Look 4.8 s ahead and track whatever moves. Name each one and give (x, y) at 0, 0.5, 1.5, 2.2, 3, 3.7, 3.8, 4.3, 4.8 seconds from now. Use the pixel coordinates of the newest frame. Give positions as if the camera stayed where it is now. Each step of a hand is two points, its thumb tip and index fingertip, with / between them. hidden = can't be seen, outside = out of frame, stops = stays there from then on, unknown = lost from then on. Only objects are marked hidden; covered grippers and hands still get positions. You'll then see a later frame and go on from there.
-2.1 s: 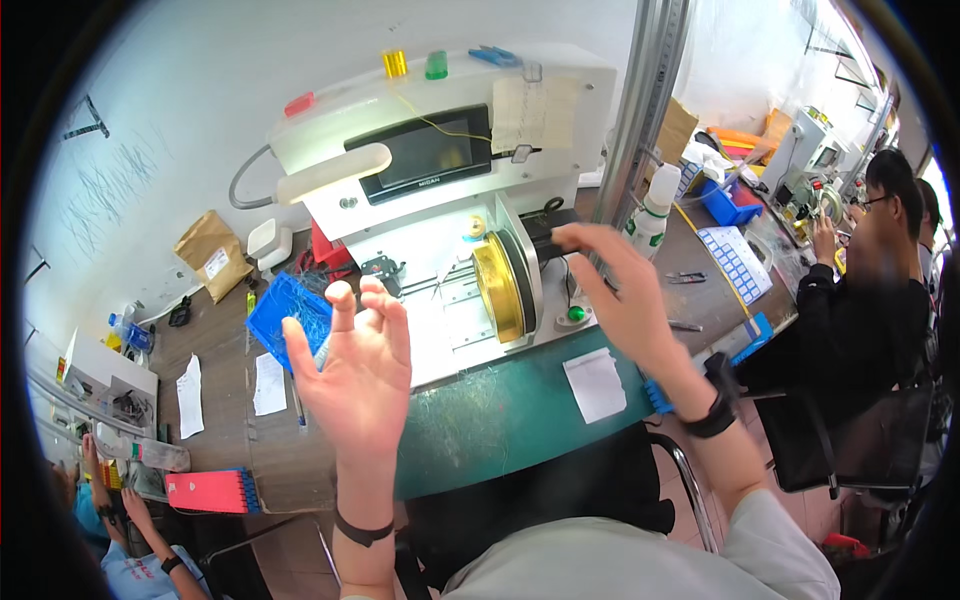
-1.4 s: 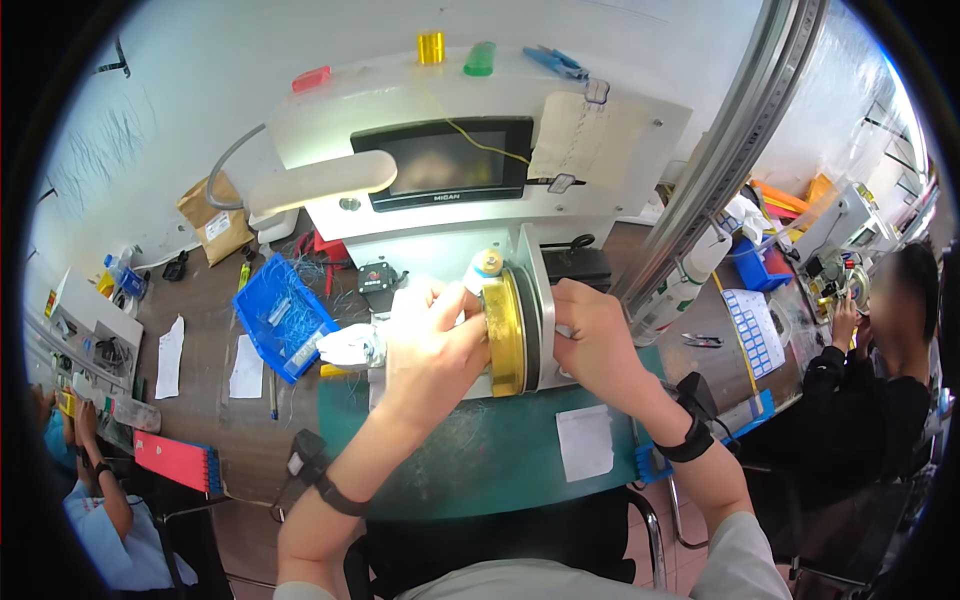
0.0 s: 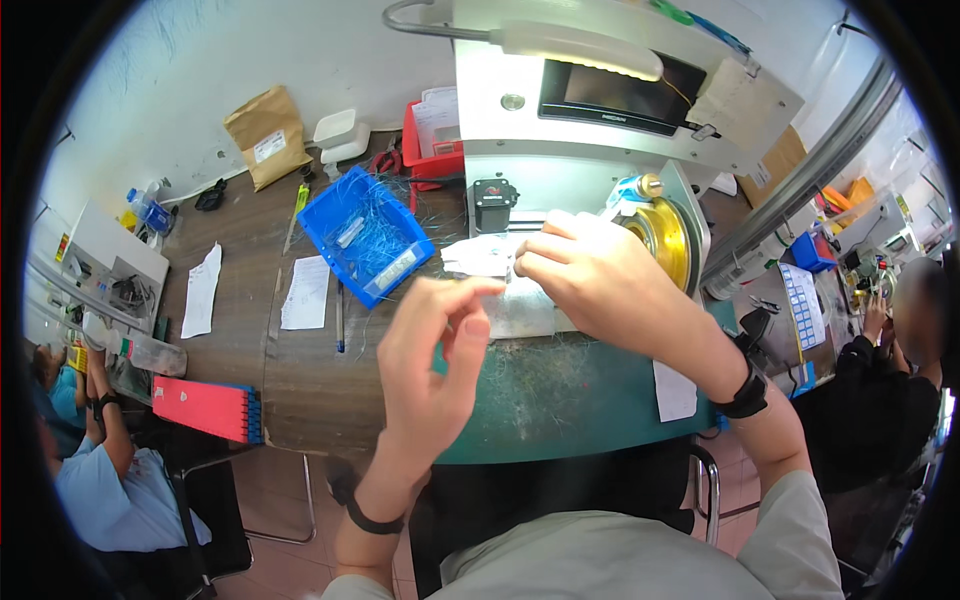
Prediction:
left hand: (481, 312)/(493, 287) (551, 250)/(545, 239) (538, 346)/(542, 335) (540, 306)/(551, 294) (498, 307)/(503, 296) (498, 301)/(504, 295) stops
right hand: (559, 289)/(537, 276) (564, 314)/(534, 310) (562, 265)/(532, 270) (657, 334)/(662, 328) (687, 313)/(677, 321) (703, 320)/(694, 325) (703, 321)/(692, 327) stops

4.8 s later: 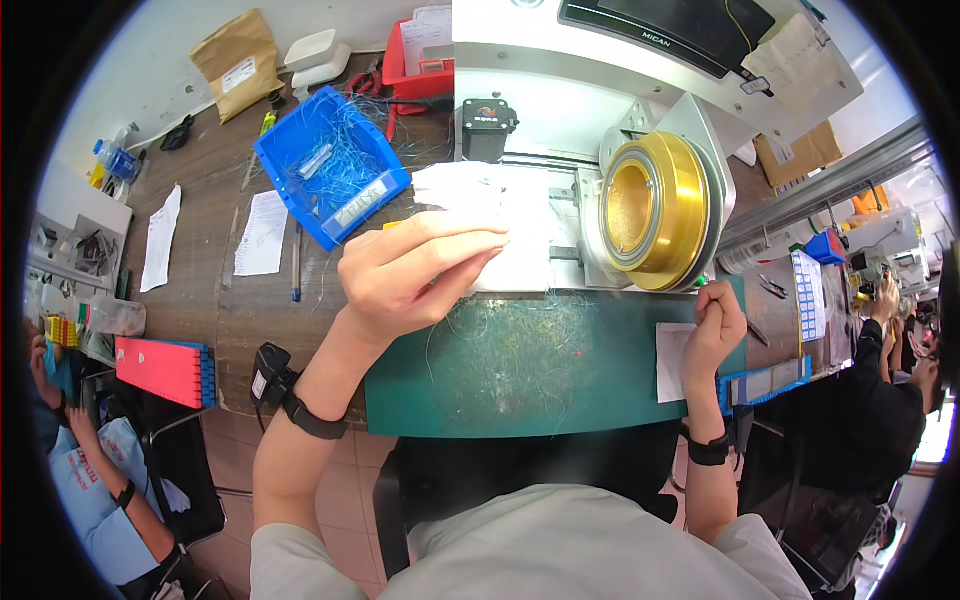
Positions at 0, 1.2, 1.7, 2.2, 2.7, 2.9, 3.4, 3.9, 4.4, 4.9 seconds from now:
right hand: (712, 301)/(699, 307) (715, 298)/(702, 301) (715, 298)/(702, 295) (713, 297)/(700, 299) (713, 294)/(698, 297) (712, 295)/(698, 298) (712, 298)/(698, 299) (712, 296)/(697, 301) (711, 296)/(698, 302) (755, 339)/(740, 345)

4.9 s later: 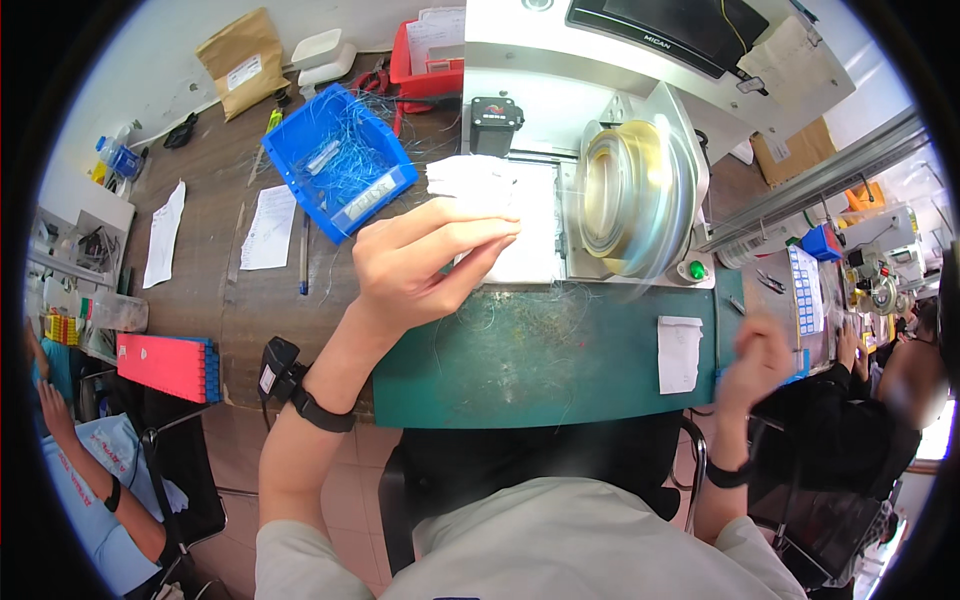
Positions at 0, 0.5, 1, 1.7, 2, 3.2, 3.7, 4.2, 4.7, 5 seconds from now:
small translucent glue bottle: hidden hidden hidden (850, 395) (723, 261) (667, 189) (858, 325) (850, 183) (825, 203) hidden
left hand: (504, 231)/(511, 223) (498, 232)/(508, 224) (487, 251)/(502, 236) (498, 245)/(508, 234) (512, 255)/(524, 240) (523, 272)/(527, 257) (507, 264)/(517, 256) (450, 232)/(485, 217) (481, 233)/(502, 215) (492, 258)/(521, 246)
right hand: (753, 329)/(740, 334) (852, 200)/(856, 182) (838, 217)/(842, 200) (900, 396)/(894, 348) (722, 310)/(704, 225) (689, 196)/(680, 156) (879, 336)/(867, 298) (830, 197)/(868, 177) (814, 207)/(839, 181) (728, 311)/(738, 302)

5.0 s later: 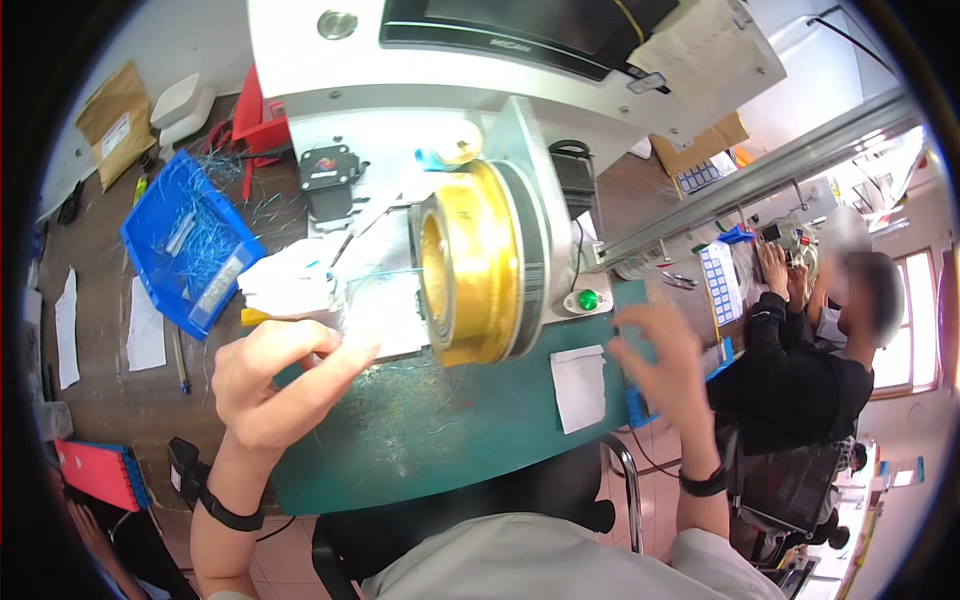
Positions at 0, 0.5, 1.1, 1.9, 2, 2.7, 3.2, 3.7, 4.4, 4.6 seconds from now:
small white paper sheet: (579, 387) (566, 402) (565, 400) (567, 392) (567, 391) (401, 369) (377, 359) (371, 374) (608, 376) (608, 376)
left hand: (341, 347)/(360, 340) (362, 350)/(376, 350) (365, 350)/(385, 355) (367, 354)/(378, 349) (367, 355)/(378, 350) (340, 340)/(348, 332) (364, 352)/(366, 337) (360, 354)/(361, 341) (372, 364)/(375, 354) (331, 384)/(348, 378)
right hand: (631, 331)/(642, 319) (582, 374)/(588, 350) (587, 374)/(593, 362) (587, 366)/(592, 341) (586, 367)/(591, 344) (410, 277)/(414, 267) (410, 254)/(398, 246) (405, 307)/(377, 295) (645, 333)/(649, 310) (661, 337)/(662, 316)

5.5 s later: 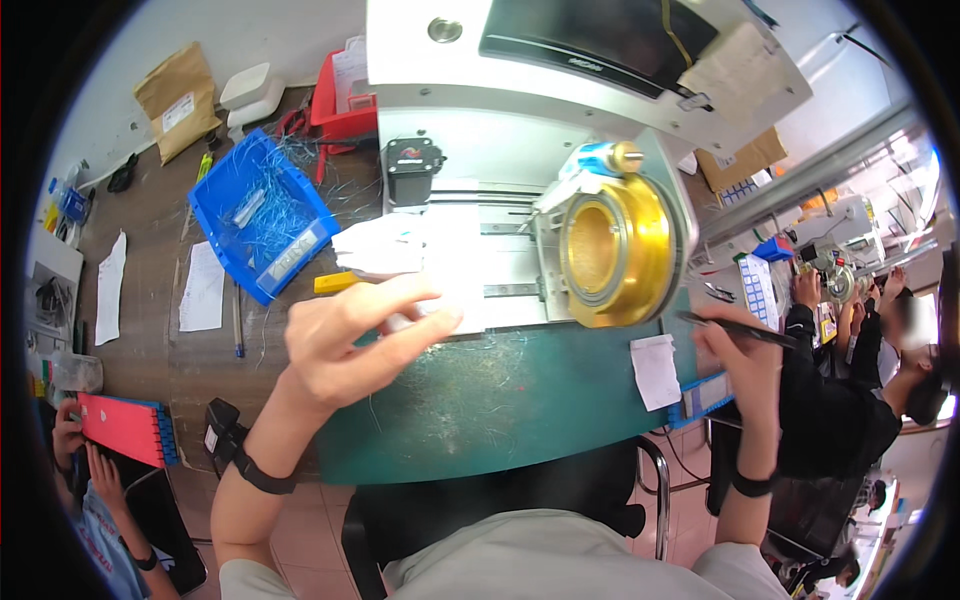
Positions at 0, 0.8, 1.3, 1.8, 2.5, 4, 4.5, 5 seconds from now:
slim black craft knife: (742, 330) (564, 179) (573, 165) (706, 354) (610, 328) (621, 413) (655, 386) (669, 374)
left hand: (413, 315)/(446, 313) (429, 327)/(439, 310) (430, 337)/(435, 325) (212, 141)/(202, 104) (434, 214)/(429, 209) (362, 142)/(358, 80) (378, 149)/(397, 96) (383, 166)/(397, 112)
right hand: (705, 330)/(700, 317) (491, 223)/(488, 214) (499, 215)/(500, 207) (606, 361)/(623, 331) (527, 296)/(528, 276) (573, 379)/(577, 365) (723, 349)/(715, 331) (438, 262)/(440, 236)

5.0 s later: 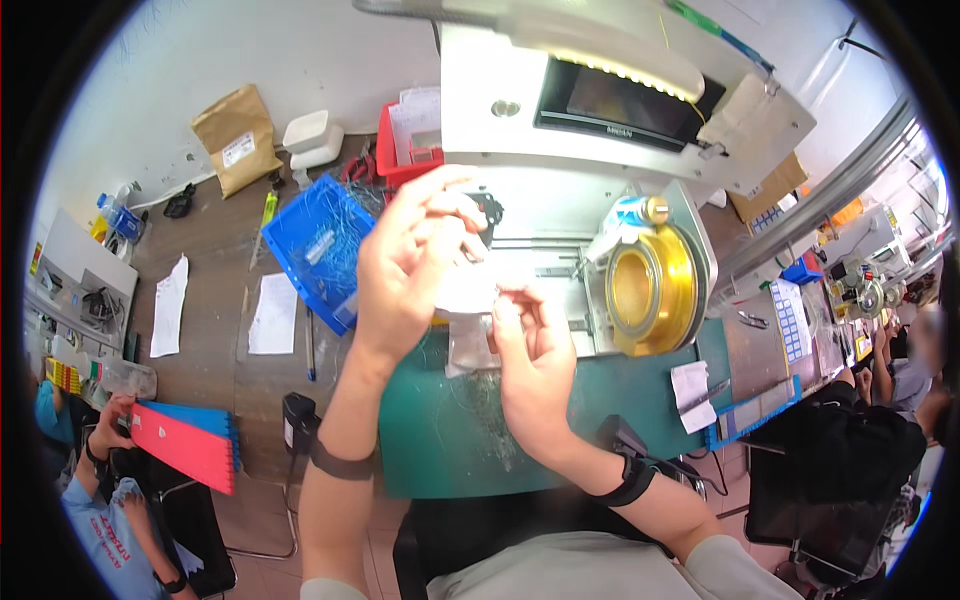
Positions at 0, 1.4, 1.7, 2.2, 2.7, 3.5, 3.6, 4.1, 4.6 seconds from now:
left hand: (455, 222)/(462, 173) (608, 305)/(612, 297) (604, 300)/(610, 295) (646, 263)/(676, 228) (819, 236)/(818, 216) (723, 457)/(736, 431) (724, 459)/(737, 438) (730, 441)/(740, 424) (746, 543)/(771, 416)
right hand: (501, 303)/(501, 280) (534, 369)/(536, 342) (762, 294)/(775, 275) (769, 269)/(767, 248) (767, 262)/(777, 243) (711, 455)/(755, 448) (713, 450)/(757, 443) (717, 427)/(751, 416) (789, 460)/(801, 423)

